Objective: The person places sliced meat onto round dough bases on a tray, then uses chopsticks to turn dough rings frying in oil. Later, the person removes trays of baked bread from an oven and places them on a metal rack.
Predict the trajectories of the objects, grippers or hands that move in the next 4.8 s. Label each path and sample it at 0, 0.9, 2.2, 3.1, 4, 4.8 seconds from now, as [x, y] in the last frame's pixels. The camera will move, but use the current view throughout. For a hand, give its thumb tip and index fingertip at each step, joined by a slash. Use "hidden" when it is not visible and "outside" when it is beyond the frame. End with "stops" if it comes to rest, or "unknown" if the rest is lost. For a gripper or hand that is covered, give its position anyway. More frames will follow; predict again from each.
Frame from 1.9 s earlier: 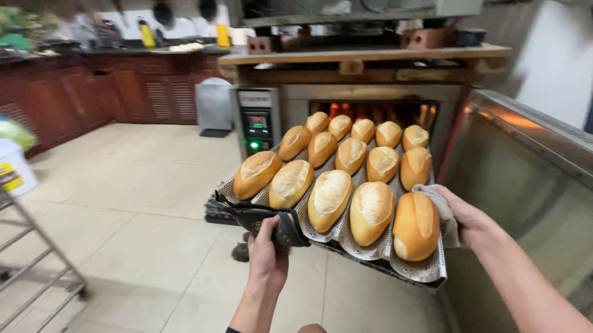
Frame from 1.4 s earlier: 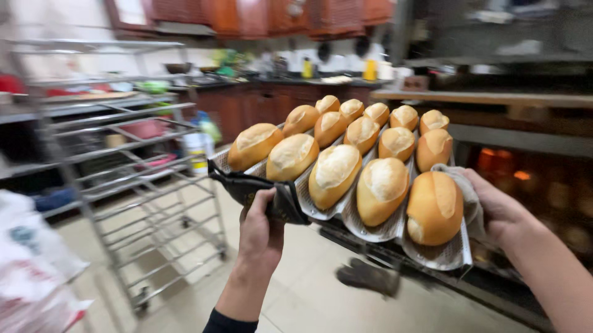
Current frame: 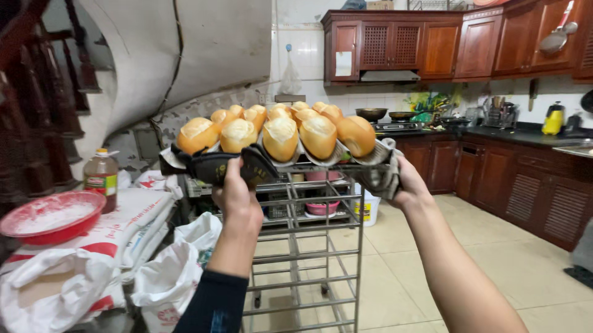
perforated metal tray of bread rolls: [278, 139] [295, 117] [265, 112] stops
black pot holder: [227, 167] [272, 133] [292, 231] outside hidden hidden
light grey cloth: [382, 171] [376, 144] [410, 256] hidden hidden hidden
left hand: [238, 160]/[231, 158] [277, 126]/[273, 127] [283, 236]/[289, 230] outside unknown
right hand: [386, 149]/[371, 148] [381, 129]/[375, 129] [430, 237]/[410, 232] unknown

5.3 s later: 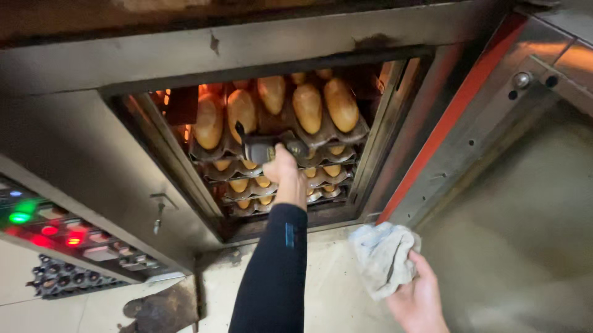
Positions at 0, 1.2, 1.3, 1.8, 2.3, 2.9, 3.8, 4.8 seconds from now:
perforated metal tray of bread rolls: [276, 113] [275, 219] [272, 227] outside outside hidden hidden hidden
black pot holder: [273, 148] outside outside outside outside hidden hidden hidden
light grey cloth: [384, 257] [399, 203] [395, 211] [416, 278] outside hidden hidden hidden
left hand: [279, 141]/[283, 148] [269, 330]/[266, 314] outside/[261, 323] outside outside unknown
right hand: [412, 253]/[395, 241] [394, 181]/[382, 190] [386, 187]/[374, 198] [405, 256]/[386, 262] outside unknown

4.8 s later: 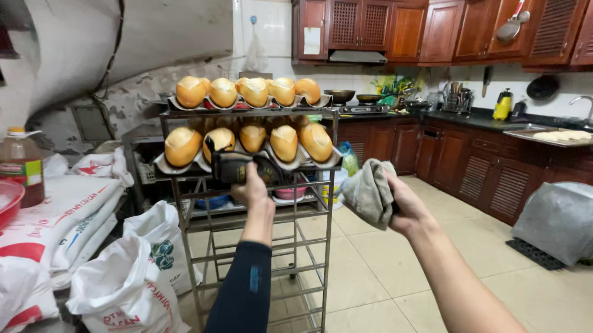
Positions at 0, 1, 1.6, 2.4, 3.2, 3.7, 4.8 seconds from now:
perforated metal tray of bread rolls: [250, 148] [258, 137] [252, 128] hidden hidden hidden hidden
black pot holder: [246, 168] [254, 157] [286, 249] outside outside outside outside
light grey cloth: [369, 192] [369, 206] [466, 304] hidden hidden hidden hidden
left hand: [253, 163]/[251, 165] [257, 155]/[254, 161] [273, 253]/[282, 243] outside outside outside outside
right hand: [381, 170]/[367, 172] [381, 181]/[369, 184] [491, 278]/[470, 276] unknown

